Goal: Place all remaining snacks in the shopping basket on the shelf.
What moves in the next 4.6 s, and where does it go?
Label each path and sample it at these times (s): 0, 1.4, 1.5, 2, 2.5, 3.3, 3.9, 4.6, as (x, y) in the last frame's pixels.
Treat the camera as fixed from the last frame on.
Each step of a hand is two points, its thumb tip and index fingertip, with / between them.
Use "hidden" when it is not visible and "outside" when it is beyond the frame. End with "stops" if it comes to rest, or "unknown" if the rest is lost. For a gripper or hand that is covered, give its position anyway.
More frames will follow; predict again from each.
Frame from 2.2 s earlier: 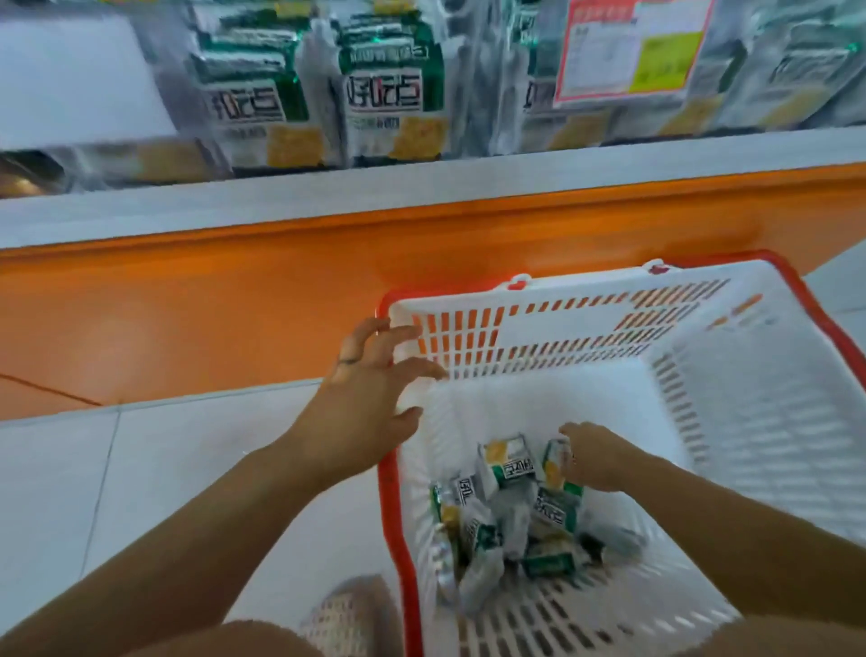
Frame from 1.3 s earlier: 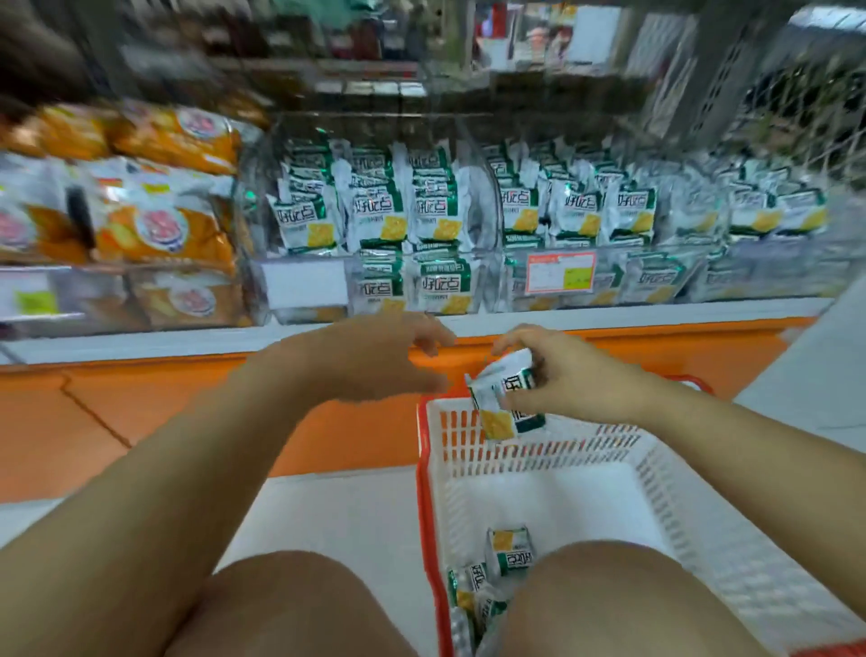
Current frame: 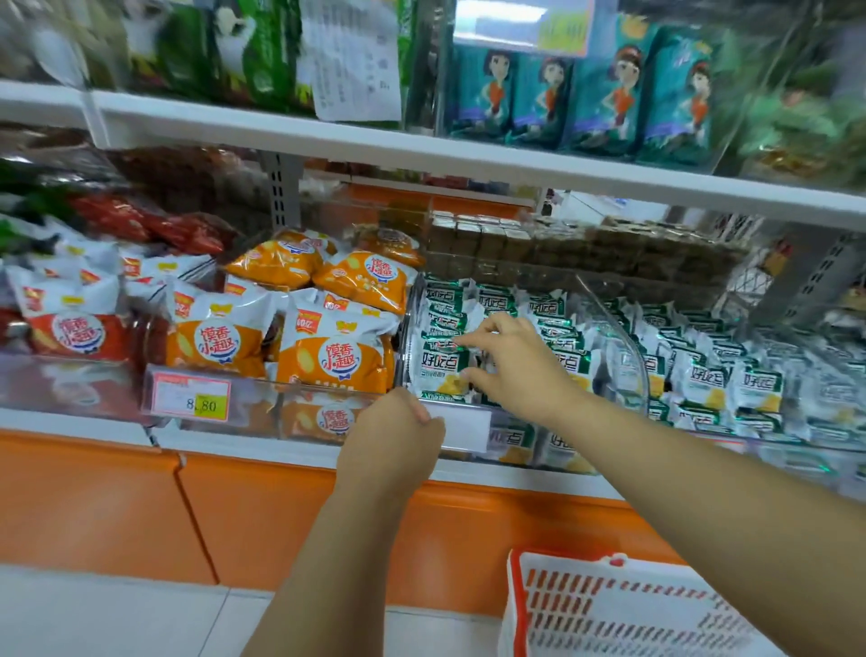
green and white cracker packet: hidden outside outside (679, 548) (545, 424) (502, 374) stops
left hand: (436, 413)/(425, 422) (545, 600)/(542, 569) (543, 595)/(541, 570) (676, 622)/(697, 575) (537, 414)/(521, 386) (459, 391)/(467, 377) (557, 625)/(561, 590) (545, 621)/(551, 600)
right hand: (456, 365)/(449, 331) outside outside (675, 521)/(684, 538) (555, 421)/(554, 391) (513, 370)/(510, 342) outside outside

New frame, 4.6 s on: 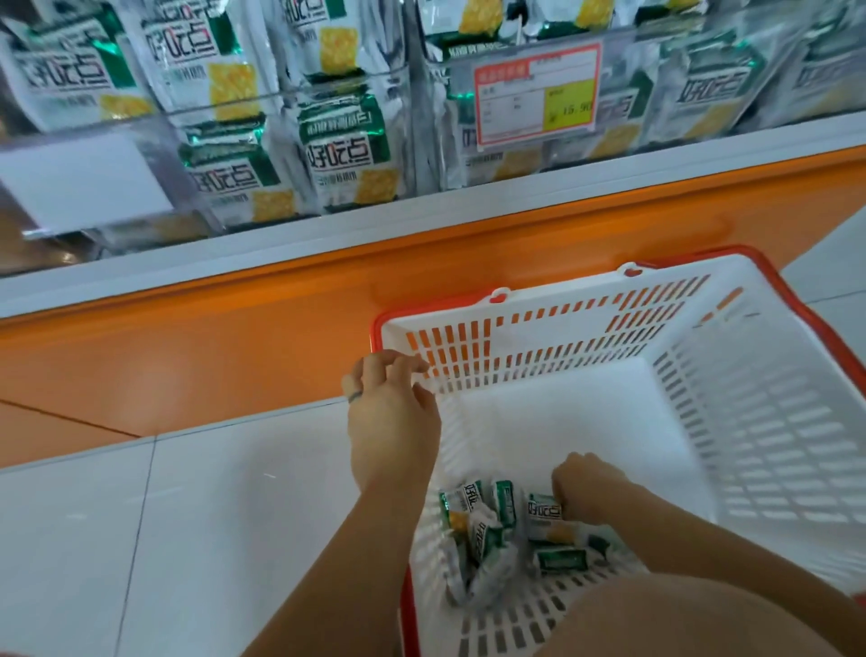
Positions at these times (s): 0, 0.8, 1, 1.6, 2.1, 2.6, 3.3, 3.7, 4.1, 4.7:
green and white cracker packet: (544, 512) (485, 281) (304, 127) (327, 4) (320, 16) (331, 19) (319, 39) stops
green and white cracker packet: hidden hidden hidden hidden hidden hidden (552, 521) (556, 523) (534, 436) outside
left hand: (411, 382)/(420, 360) (434, 245)/(495, 187) (328, 137)/(332, 18) outside (323, 9)/outside (333, 1)/outside (426, 379)/(447, 372) (429, 379)/(447, 376) (462, 371)/(479, 349) (679, 17)/outside
right hand: (569, 506)/(571, 501) (501, 248)/(479, 212) (352, 94)/(321, 3) (450, 68)/outside (449, 50)/outside (451, 44)/outside (541, 463)/(535, 448) (569, 517)/(568, 504) (542, 442)/(539, 423) outside

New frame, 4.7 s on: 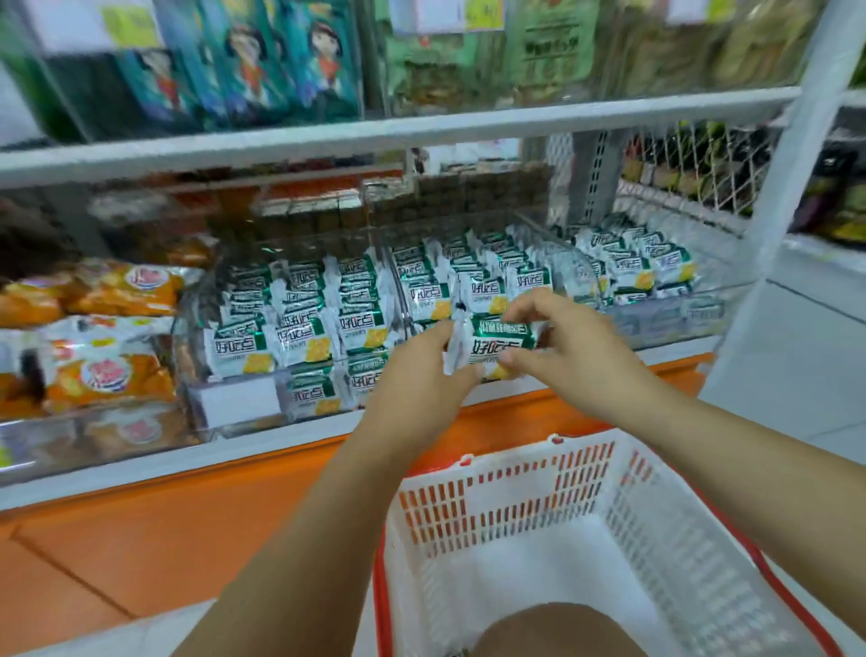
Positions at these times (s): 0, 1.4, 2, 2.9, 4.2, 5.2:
green and white cracker packet: (490, 345) (434, 316) stops
green and white cracker packet: hidden hidden outside (508, 413) (486, 303) hidden
left hand: (492, 355)/(477, 339) (429, 469)/(435, 438) (406, 519)/(407, 487) (514, 428)/(521, 397) (461, 369)/(481, 355) outside/(499, 654)
right hand: (492, 348)/(500, 318) (521, 461)/(510, 465) (479, 654)/outside (523, 375)/(509, 388) (505, 298)/(491, 266) outside

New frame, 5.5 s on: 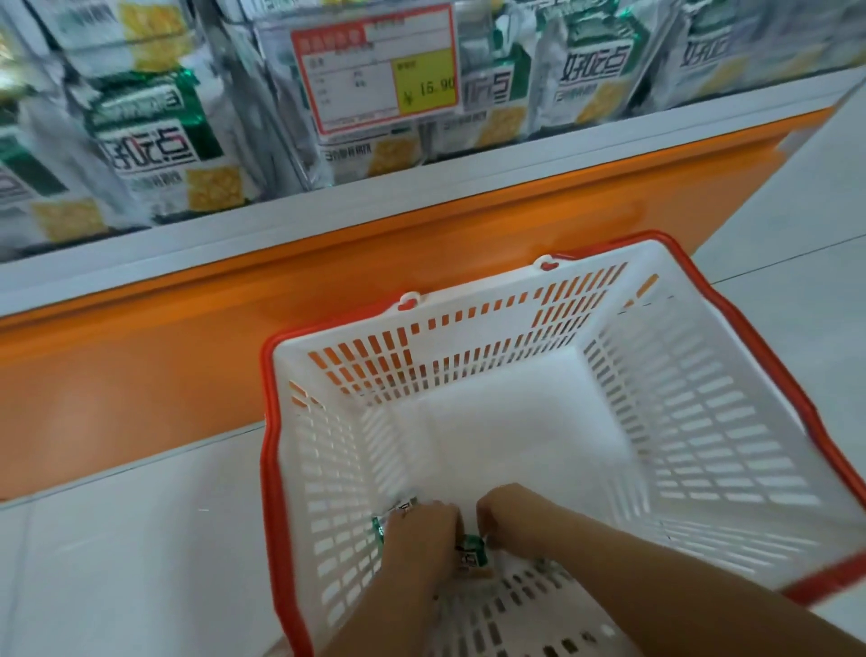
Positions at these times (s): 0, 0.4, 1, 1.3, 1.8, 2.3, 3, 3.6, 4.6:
green and white cracker packet: (471, 553) (551, 349) outside outside outside stops
green and white cracker packet: hidden (564, 552) (564, 552) (564, 552) (564, 552) (564, 552) (559, 543) (850, 155) outside
left hand: (452, 534)/(452, 521) (530, 352)/(537, 313) outside outside outside (488, 465)/(500, 436) (544, 546)/(547, 511) (773, 153)/(746, 155) (566, 46)/(592, 13)
right hand: (489, 528)/(486, 524) (596, 311)/(565, 306) (706, 13)/outside (699, 24)/outside outside (560, 503)/(551, 478) (564, 506)/(561, 510) (793, 191)/outside outside

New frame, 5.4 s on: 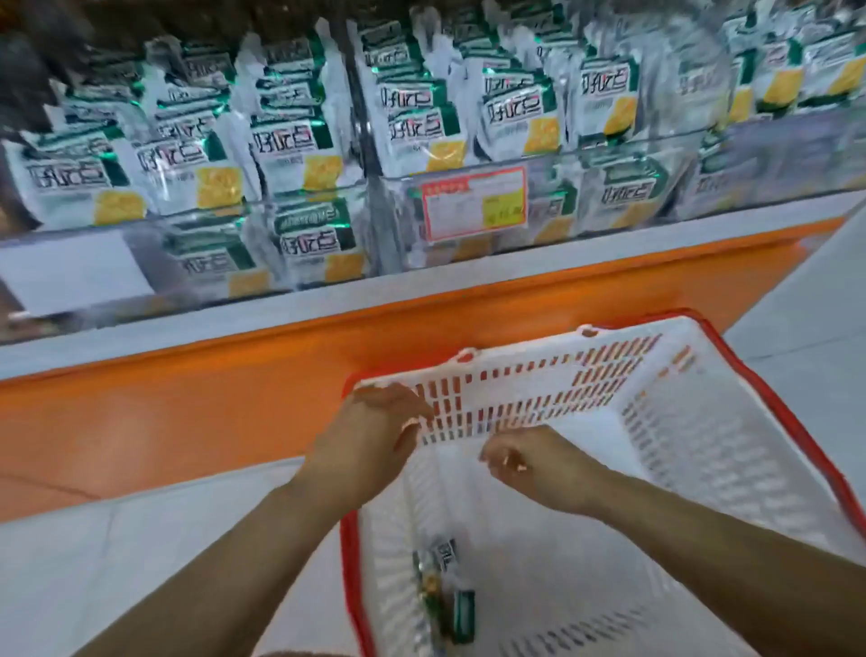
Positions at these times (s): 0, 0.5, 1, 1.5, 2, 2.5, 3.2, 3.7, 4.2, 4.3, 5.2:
green and white cracker packet: (460, 612) (471, 590) (656, 449) outside outside (781, 77) (782, 48) stops
green and white cracker packet: (436, 565) (436, 565) (436, 565) (436, 565) (436, 565) (436, 565) (436, 565) (436, 565) (432, 574) (437, 550) outside
left hand: (409, 436)/(430, 422) (403, 443)/(421, 435) (604, 415)/(615, 336) outside (775, 37)/outside (720, 109)/(761, 46) (458, 331)/(482, 328) (379, 458)/(397, 451) (380, 457)/(398, 454) (382, 459)/(397, 455) outside
right hand: (489, 460)/(478, 455) (473, 596)/(476, 601) (594, 433)/(616, 363) outside outside (781, 81)/(769, 50) (658, 252)/(627, 250) (444, 551)/(441, 514) (451, 562)/(427, 559) (444, 539)/(436, 543) outside

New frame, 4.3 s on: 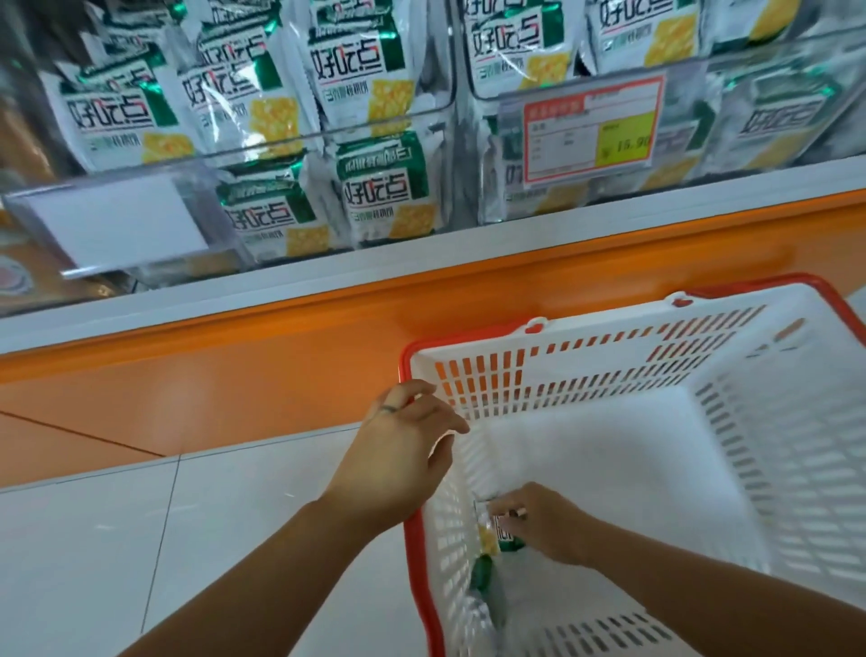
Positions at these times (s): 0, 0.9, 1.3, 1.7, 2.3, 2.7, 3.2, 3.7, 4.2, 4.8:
green and white cracker packet: (498, 527) hidden outside outside outside outside outside stops
green and white cracker packet: (484, 587) (484, 587) (484, 587) (484, 587) (484, 587) (484, 587) (484, 587) (484, 587) (546, 520) hidden
left hand: (447, 434)/(462, 429) outside outside outside outside outside outside (483, 434)/(495, 437) (469, 448)/(486, 439) outside
right hand: (504, 515)/(495, 519) outside outside outside outside outside outside (564, 505)/(537, 473) (547, 532)/(520, 473) outside

